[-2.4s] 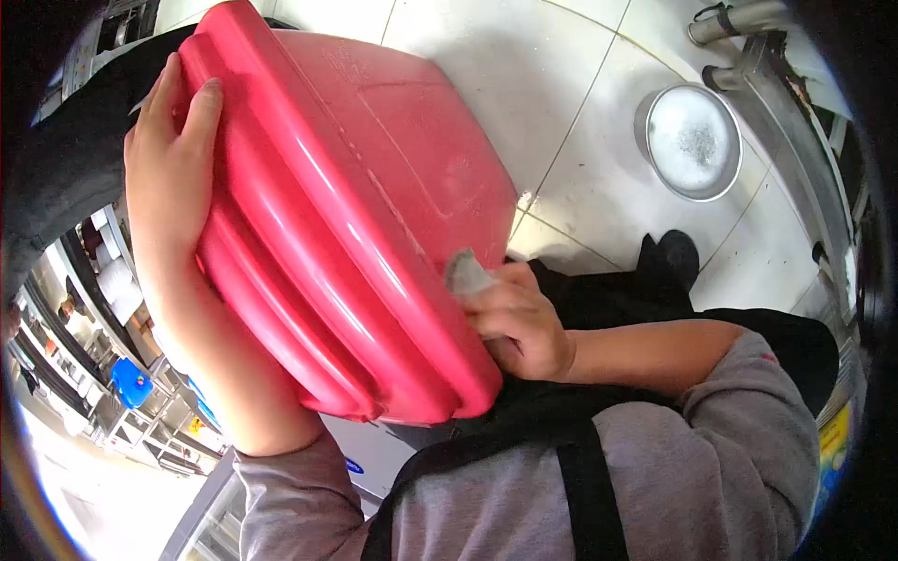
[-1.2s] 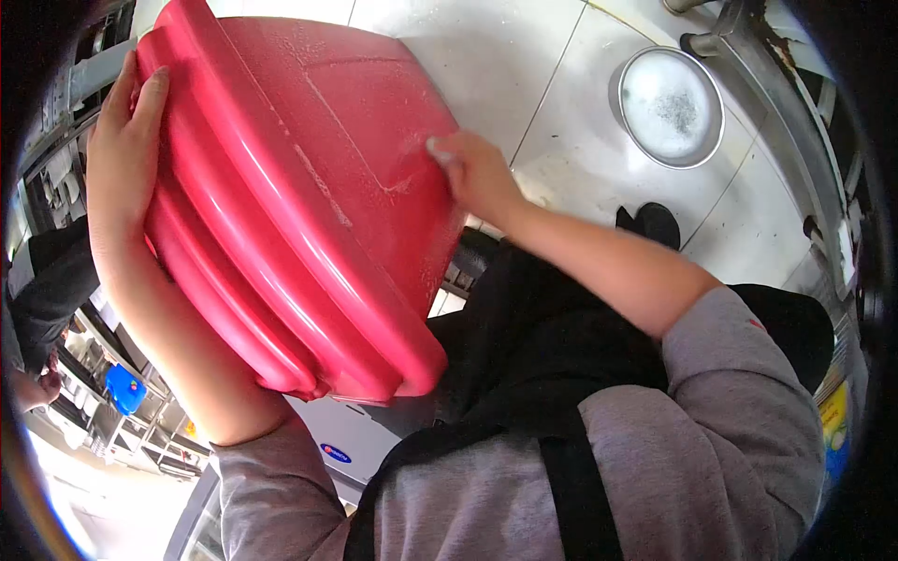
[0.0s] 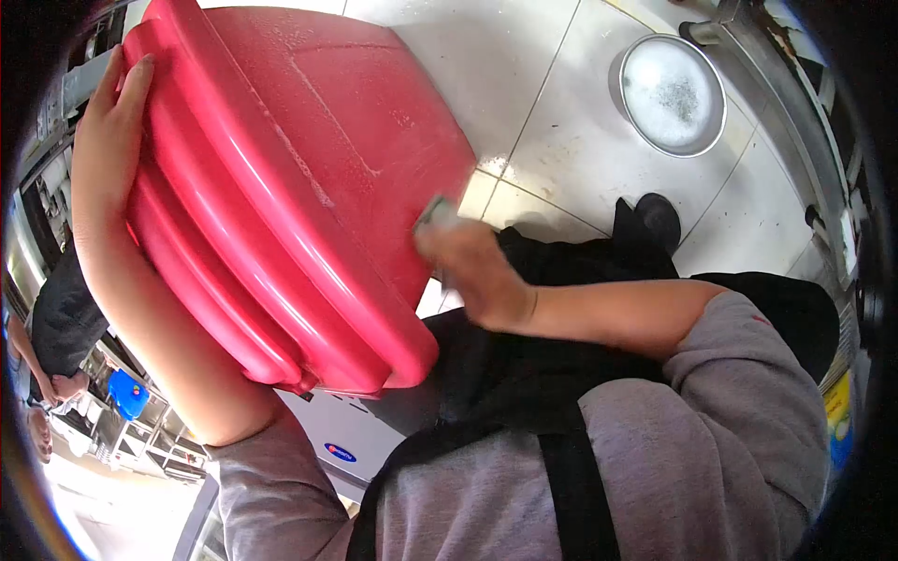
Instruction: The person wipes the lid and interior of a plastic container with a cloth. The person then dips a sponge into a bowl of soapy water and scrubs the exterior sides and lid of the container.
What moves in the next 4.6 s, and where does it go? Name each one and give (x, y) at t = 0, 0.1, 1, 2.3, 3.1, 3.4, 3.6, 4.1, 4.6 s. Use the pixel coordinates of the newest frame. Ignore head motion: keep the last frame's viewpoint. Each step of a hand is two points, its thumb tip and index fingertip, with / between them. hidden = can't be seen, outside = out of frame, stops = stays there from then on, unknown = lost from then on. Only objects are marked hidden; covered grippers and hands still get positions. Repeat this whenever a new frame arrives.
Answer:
red plastic container with lid: (292, 189) (287, 185) (278, 178) (274, 186) (281, 174) (291, 162) (289, 162) (289, 185) (289, 193)
gray-green scouring sponge: (436, 215) (458, 161) (455, 122) (287, 96) (266, 37) (439, 125) (621, 47) (580, 78) (445, 69)
left hand: (142, 55)/(127, 43) (140, 54)/(126, 44) (138, 55)/(117, 44) (143, 52)/(120, 39) (144, 56)/(114, 40) (139, 38)/(125, 25) (130, 17)/(156, 7) (167, 17)/(169, 5) (213, 27)/outside
right hand: (448, 251)/(421, 226) (461, 181)/(444, 155) (455, 124)/(447, 121) (345, 196)/(303, 175) (310, 69)/(276, 49) (444, 110)/(433, 91) (619, 69)/(610, 42) (592, 71)/(585, 50) (441, 85)/(432, 65)

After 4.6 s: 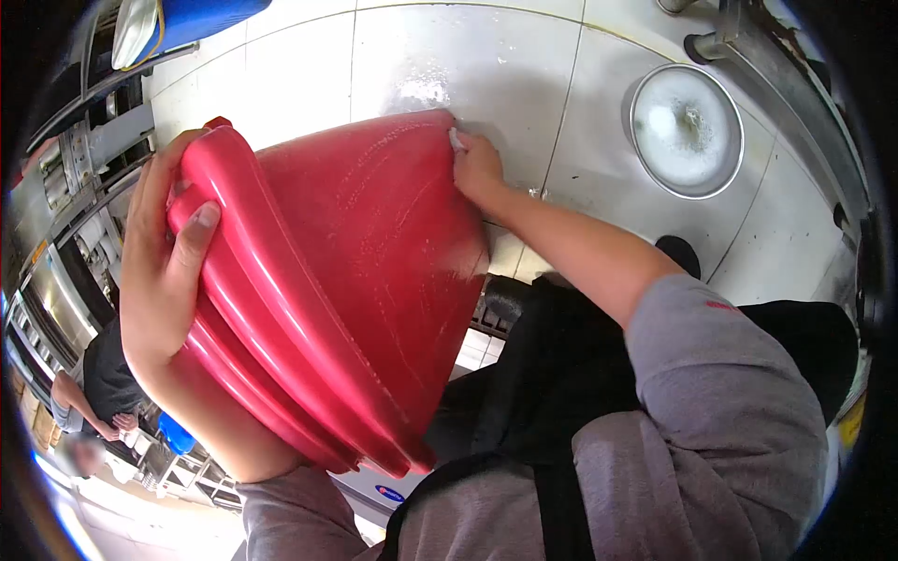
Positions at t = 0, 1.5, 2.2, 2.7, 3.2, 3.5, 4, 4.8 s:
red plastic container with lid: (326, 280) (321, 284) (321, 284) (321, 284) (321, 284) (321, 284) (321, 284) (337, 334)
gray-green scouring sponge: (456, 140) (671, 246) (666, 334) (728, 340) (673, 372) (673, 377) (665, 378) (684, 259)
left hand: (210, 200)/(194, 137) outside outside outside outside outside outside (418, 486)/(371, 484)
right hand: (455, 158)/(443, 137) (706, 211)/(677, 148) (709, 335)/(697, 278) (777, 347)/(779, 274) (716, 382)/(715, 313) (717, 388)/(715, 324) (707, 390)/(696, 327) (671, 250)/(670, 207)

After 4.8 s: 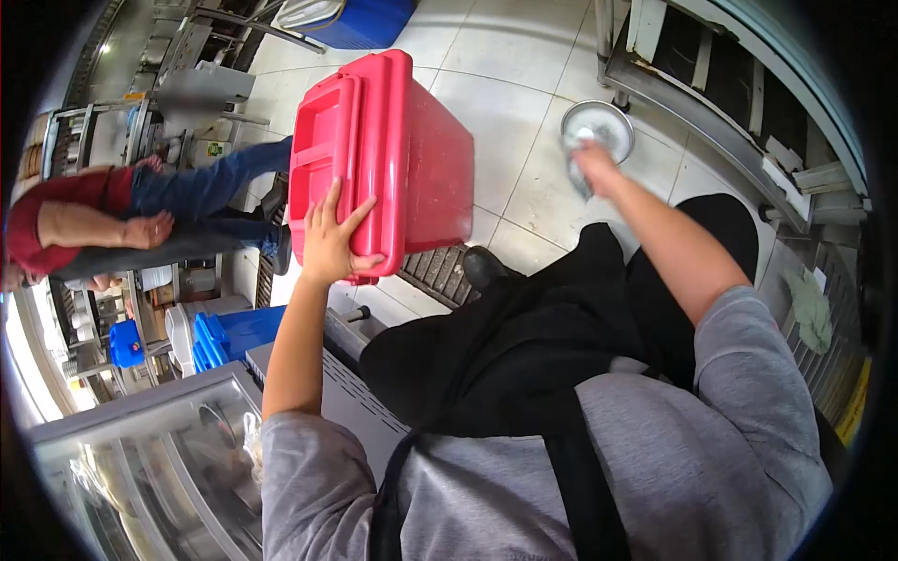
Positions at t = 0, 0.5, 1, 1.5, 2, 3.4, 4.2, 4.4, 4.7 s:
red plastic container with lid: (382, 165) (373, 145) (375, 116) (383, 131) (382, 124) (379, 120) (353, 146) (353, 154) (366, 165)
gray-green scouring sponge: (579, 165) (416, 118) (423, 111) (433, 141) (466, 159) (420, 133) (501, 97) (506, 104) (658, 125)
left hand: (386, 252)/(373, 193) (391, 220)/(374, 180) (368, 155)/(350, 119) (333, 62)/(344, 57) (333, 61)/(344, 57) (334, 61)/(347, 54) (335, 120)/(306, 104) (350, 163)/(314, 147) (375, 197)/(325, 164)
right hand: (564, 148)/(567, 139) (421, 131)/(415, 111) (426, 122)/(422, 103) (441, 148)/(439, 137) (465, 156)/(462, 154) (420, 145)/(413, 129) (517, 75)/(493, 60) (537, 74)/(497, 61) (695, 116)/(666, 92)

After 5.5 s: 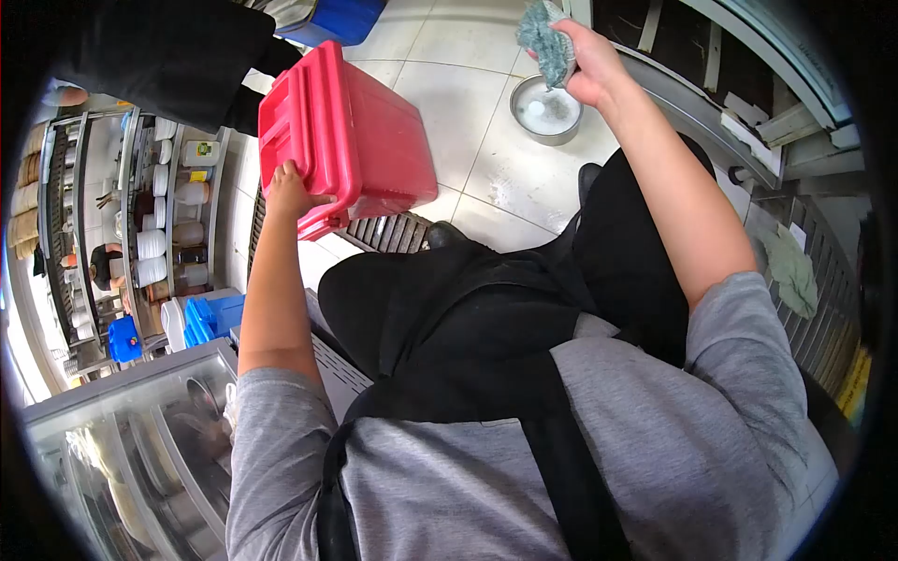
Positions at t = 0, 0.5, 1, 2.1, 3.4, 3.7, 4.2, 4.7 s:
red plastic container with lid: (344, 140) (340, 142) (334, 130) (333, 110) (344, 116) (344, 111) (339, 117) (338, 135)
gray-green scouring sponge: (544, 42) (533, 88) (538, 117) (364, 101) (431, 152) (424, 140) (404, 144) (405, 185)
left hand: (332, 199)/(290, 159) (328, 167)/(300, 158) (314, 172)/(293, 163) (322, 150)/(300, 148) (320, 62)/(314, 51) (319, 59)/(315, 50) (317, 60)/(314, 48) (303, 56)/(292, 50)
right hand: (555, 23)/(539, 28) (533, 79)/(533, 69) (544, 122)/(544, 121) (371, 117)/(361, 111) (429, 152)/(431, 154) (425, 146)/(424, 145) (403, 151)/(402, 138) (405, 175)/(405, 169)

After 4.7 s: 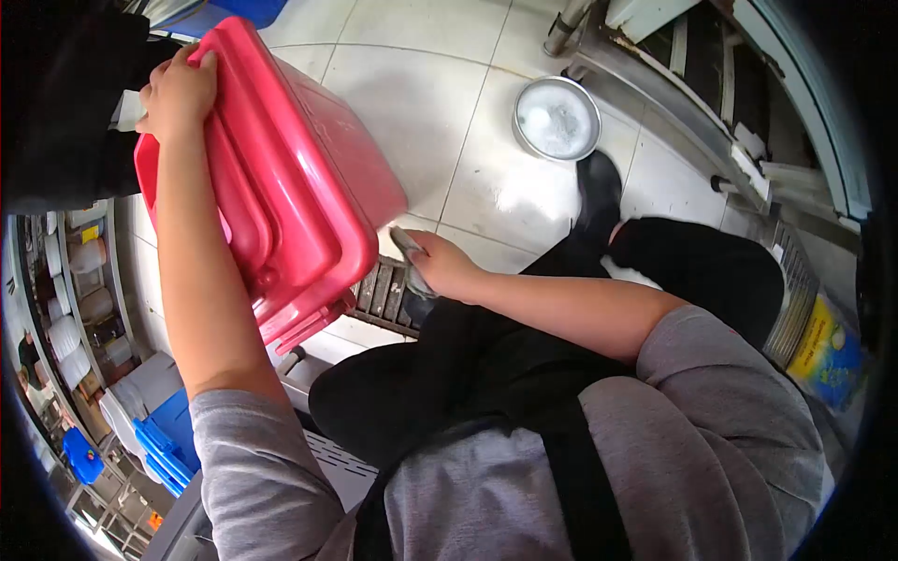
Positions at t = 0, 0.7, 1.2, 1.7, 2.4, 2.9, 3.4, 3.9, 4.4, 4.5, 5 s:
red plastic container with lid: (278, 182) (270, 191) (292, 220) (305, 212) (314, 153) (318, 157) (314, 160) (314, 158) (313, 150) (312, 153) (311, 175)
gray-green scouring sponge: (410, 258) (388, 235) (430, 251) (425, 211) (416, 157) (381, 81) (375, 77) (395, 140) (405, 117) (391, 89) (407, 137)
left hand: (209, 51)/(189, 41) (155, 79)/(169, 80) (157, 94)/(169, 96) (156, 84)/(185, 100) (201, 35)/(226, 51) (215, 34)/(237, 53) (218, 31)/(235, 53) (224, 28)/(236, 50) (223, 29)/(234, 52) (223, 31)/(232, 53) (209, 43)/(222, 51)
right hand: (410, 244)/(401, 229) (395, 249)/(397, 236) (430, 235)/(429, 234) (423, 199)/(422, 199) (414, 136)/(413, 138) (383, 106)/(370, 89) (379, 92)/(370, 79) (400, 130)/(396, 131) (403, 112)/(401, 107) (395, 93)/(388, 88) (405, 150)/(401, 144)

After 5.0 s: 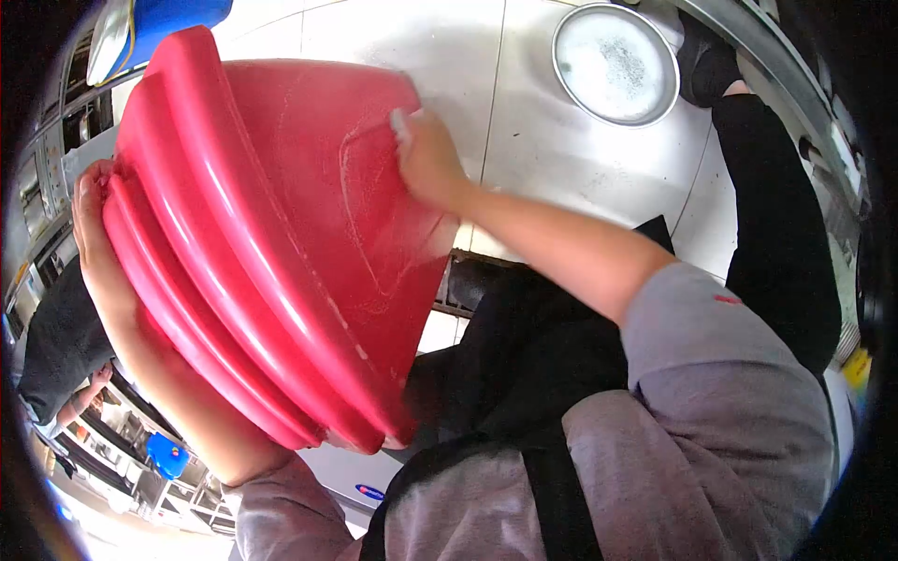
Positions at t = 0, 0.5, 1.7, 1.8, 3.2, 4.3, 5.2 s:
red plastic container with lid: (281, 236) (278, 232) (272, 230) (270, 229) (253, 208) (247, 211) (242, 204)
gray-green scouring sponge: (400, 129) (391, 277) (445, 182) (433, 136) (379, 207) (387, 189) (408, 186)
left hand: (82, 183)/(110, 159) (83, 184)/(114, 159) (81, 186)/(115, 161) (82, 185)/(116, 161) (81, 135)/(114, 124) (81, 136)/(104, 126) (80, 138)/(102, 125)
right hand: (400, 150)/(395, 140) (386, 288)/(355, 260) (437, 167)/(433, 161) (430, 141)/(431, 143) (388, 224)/(358, 194) (368, 185)/(377, 199) (412, 191)/(402, 178)

